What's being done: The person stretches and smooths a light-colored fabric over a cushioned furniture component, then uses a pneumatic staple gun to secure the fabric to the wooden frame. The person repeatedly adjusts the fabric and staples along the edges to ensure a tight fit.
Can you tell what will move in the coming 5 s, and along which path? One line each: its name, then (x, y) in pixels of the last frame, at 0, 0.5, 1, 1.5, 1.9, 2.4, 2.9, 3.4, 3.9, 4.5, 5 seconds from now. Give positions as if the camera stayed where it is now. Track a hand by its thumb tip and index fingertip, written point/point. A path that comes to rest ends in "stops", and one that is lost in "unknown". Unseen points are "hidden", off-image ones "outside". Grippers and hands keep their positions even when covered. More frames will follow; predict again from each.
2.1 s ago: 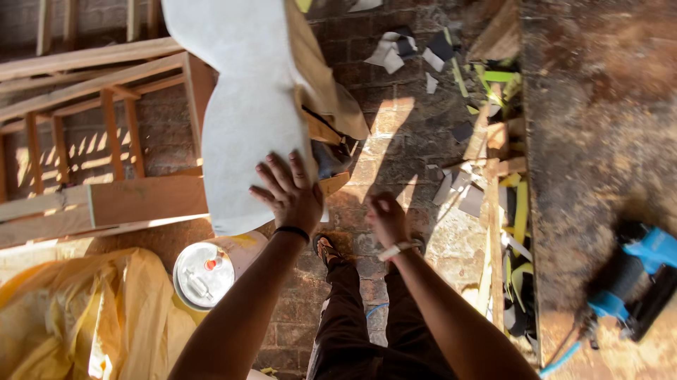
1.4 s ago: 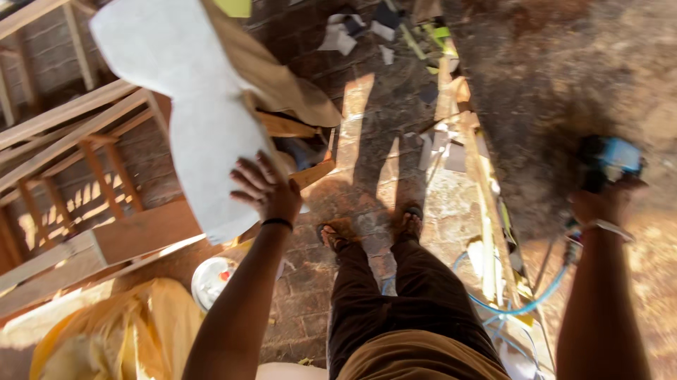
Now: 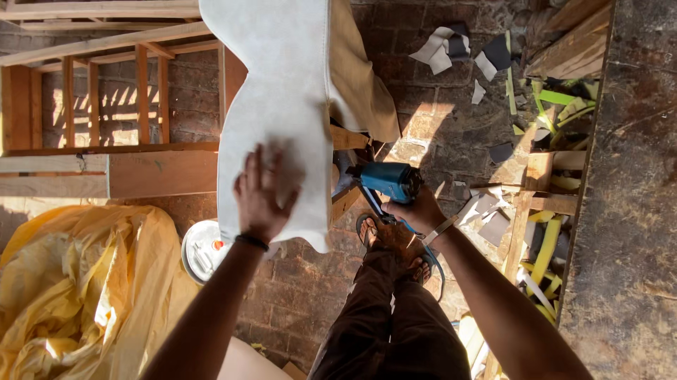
blue pneumatic staple gun: (387, 188) (376, 155) (372, 138) (360, 138) (362, 147) (360, 149) (364, 167) (359, 169) (359, 186) (359, 202) (375, 187)
furniture piece covered in light fabric: (286, 111) (281, 91) (281, 88) (284, 91) (283, 96) (278, 107) (276, 110) (275, 118) (274, 122) (269, 131) (276, 119)
left hand: (295, 191)/(272, 145) (315, 119)/(297, 84) (324, 137)/(313, 94) (324, 139)/(316, 95) (329, 160)/(308, 106) (320, 170)/(302, 136) (313, 175)/(298, 137) (311, 182)/(303, 136) (312, 187)/(301, 139) (325, 215)/(307, 174) (329, 218)/(307, 170)
right hand: (384, 212)/(385, 182) (383, 177)/(379, 158) (383, 159)/(387, 152) (370, 156)/(376, 151) (372, 166)/(378, 161) (370, 166)/(375, 160) (372, 178)/(373, 171) (368, 181)/(364, 168) (369, 195)/(360, 180) (366, 208)/(360, 196) (380, 201)/(385, 193)

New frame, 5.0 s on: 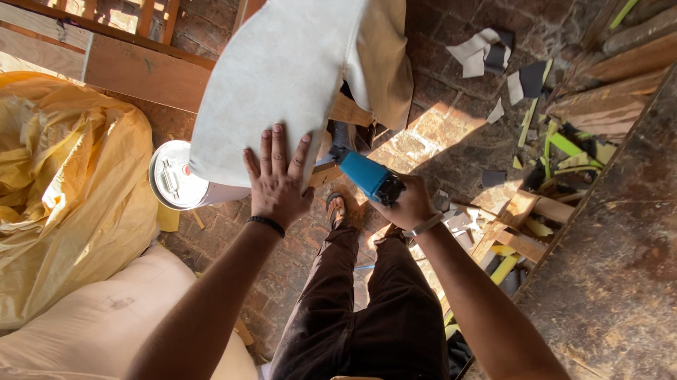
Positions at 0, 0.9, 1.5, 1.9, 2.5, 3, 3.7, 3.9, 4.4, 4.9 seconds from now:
blue pneumatic staple gun: (368, 176) (302, 68) (311, 86) (311, 86) (311, 86) (291, 154) (227, 222) (232, 218) (223, 215) (296, 259)
furniture piece covered in light fabric: (291, 69) (220, 105) (219, 125) (207, 146) (208, 118) (203, 101) (227, 166) (231, 168) (237, 169) (233, 138)
left hand: (312, 190)/(306, 135) (229, 176)/(218, 148) (221, 170)/(218, 175) (237, 154)/(243, 123) (245, 179)/(250, 147) (244, 179)/(250, 151) (242, 178)/(246, 149) (242, 175)/(247, 150) (223, 163)/(251, 149) (290, 196)/(311, 171)
right hand: (368, 191)/(375, 185) (289, 100)/(277, 55) (247, 190)/(258, 187) (237, 184)/(250, 173) (257, 185)/(259, 197) (271, 176)/(302, 155) (215, 226)/(226, 225) (220, 223)/(231, 220) (215, 224)/(228, 217) (280, 241)/(288, 238)

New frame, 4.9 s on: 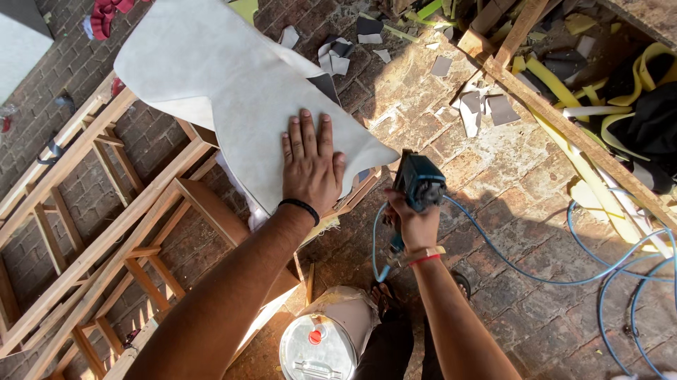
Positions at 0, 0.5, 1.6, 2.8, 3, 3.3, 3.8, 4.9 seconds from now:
blue pneumatic staple gun: (417, 190) (414, 146) (391, 202) (356, 241) (369, 240) (459, 234) outside outside
furniture piece covered in light fabric: (249, 106) (247, 97) (237, 108) (255, 114) (257, 106) (256, 98) (246, 120) (246, 120)
left hand: (341, 148)/(323, 111) (357, 177)/(375, 136) (344, 185)/(364, 130) (320, 189)/(332, 152) (305, 185)/(323, 159) (304, 177)/(325, 166) (609, 126)/(649, 18) outside
right hand: (390, 196)/(392, 193) (381, 147)/(395, 145) (377, 223)/(385, 199) (353, 251)/(357, 243) (363, 255)/(375, 251) (439, 247)/(452, 232) outside outside

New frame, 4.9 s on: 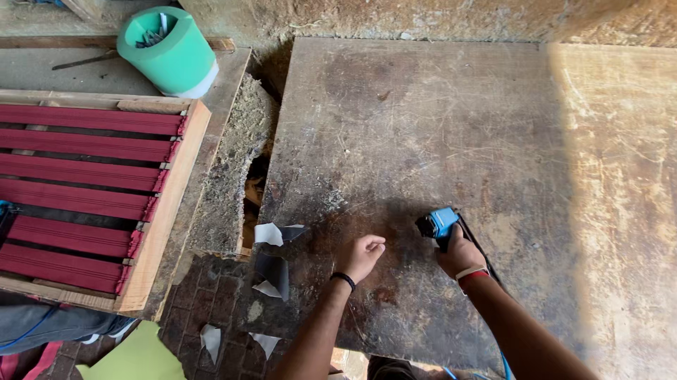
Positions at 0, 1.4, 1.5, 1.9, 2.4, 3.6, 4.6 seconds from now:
blue pneumatic staple gun: (446, 230) (353, 163) (353, 167) (348, 172) (337, 159) (375, 308) outside
strip of metal staples: hidden hidden hidden outside (302, 217) (306, 224) (306, 224)
left hand: (381, 248)/(380, 242) (179, 37)/(173, 31) (182, 34)/(168, 25) (147, 1)/(147, 2) (312, 210)/(306, 213) (317, 333)/(313, 312) outside
right hand: (438, 250)/(457, 230) (347, 176)/(356, 178) (348, 180)/(357, 183) (346, 186)/(354, 183) (333, 178)/(340, 177) (389, 300)/(357, 297) outside

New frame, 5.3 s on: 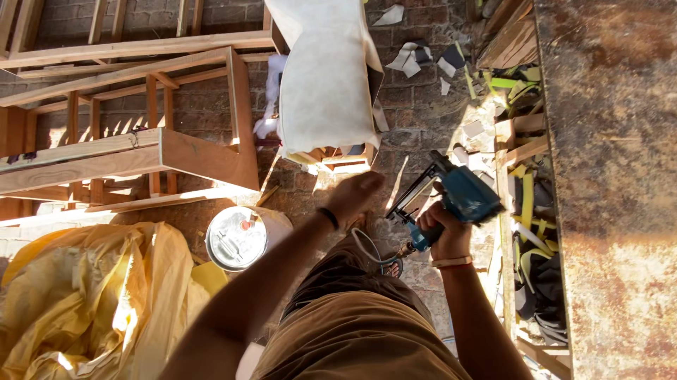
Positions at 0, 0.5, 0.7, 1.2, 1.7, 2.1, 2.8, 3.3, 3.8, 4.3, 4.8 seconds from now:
blue pneumatic staple gun: (450, 201) (354, 197) (348, 190) (334, 196) (320, 195) (374, 212) (394, 175) (396, 172) (399, 166) (401, 167) (413, 181)
furniture piece covered in light fabric: (323, 69) (332, 77) (336, 79) (339, 85) (340, 87) (322, 69) (306, 67) (304, 70) (301, 70) (301, 70) (308, 71)
left hand: (383, 182)/(386, 181) (334, 141)/(330, 109) (333, 153)/(333, 121) (317, 138)/(329, 127) (313, 135)/(326, 127) (370, 150)/(376, 141) (364, 141)/(374, 123) (354, 129)/(360, 110) (344, 118)/(346, 100) (345, 118)/(348, 101) (348, 118)/(351, 101)
right hand: (433, 209)/(434, 189) (338, 204)/(362, 198) (332, 195)/(345, 193) (321, 202)/(328, 204) (309, 204)/(316, 197) (354, 214)/(354, 216) (393, 172)/(380, 169) (395, 170)/(378, 171) (395, 164)/(380, 167) (397, 168)/(381, 170) (405, 180)/(394, 178)

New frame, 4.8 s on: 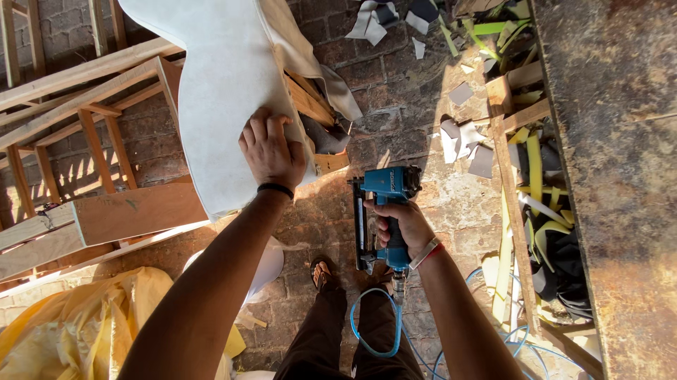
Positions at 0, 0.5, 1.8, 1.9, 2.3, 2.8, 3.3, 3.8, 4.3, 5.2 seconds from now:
blue pneumatic staple gun: (387, 206) (427, 240) (550, 73) (569, 64) (549, 83) (475, 73) (456, 114) (628, 299) outside hidden
furniture piece covered in light fabric: (233, 79) (225, 68) (221, 48) (216, 47) (215, 40) (214, 42) (223, 58) (235, 74) (225, 66) (225, 66)
left hand: (288, 143)/(286, 121) (304, 142)/(298, 121) (331, 136)/(333, 119) (337, 138)/(341, 123) (338, 148)/(339, 136) (302, 129)/(279, 92) (318, 134)/(316, 103) (326, 142)/(327, 130) (404, 201)/(399, 187) (279, 150)/(250, 124)
right hand: (376, 208)/(365, 203) (408, 245)/(413, 255) (538, 89)/(536, 69) (553, 83)/(554, 62) (540, 95)/(536, 79) (470, 88)/(471, 53) (443, 136)/(471, 83) (618, 303)/(653, 279) outside (398, 137)/(396, 118)

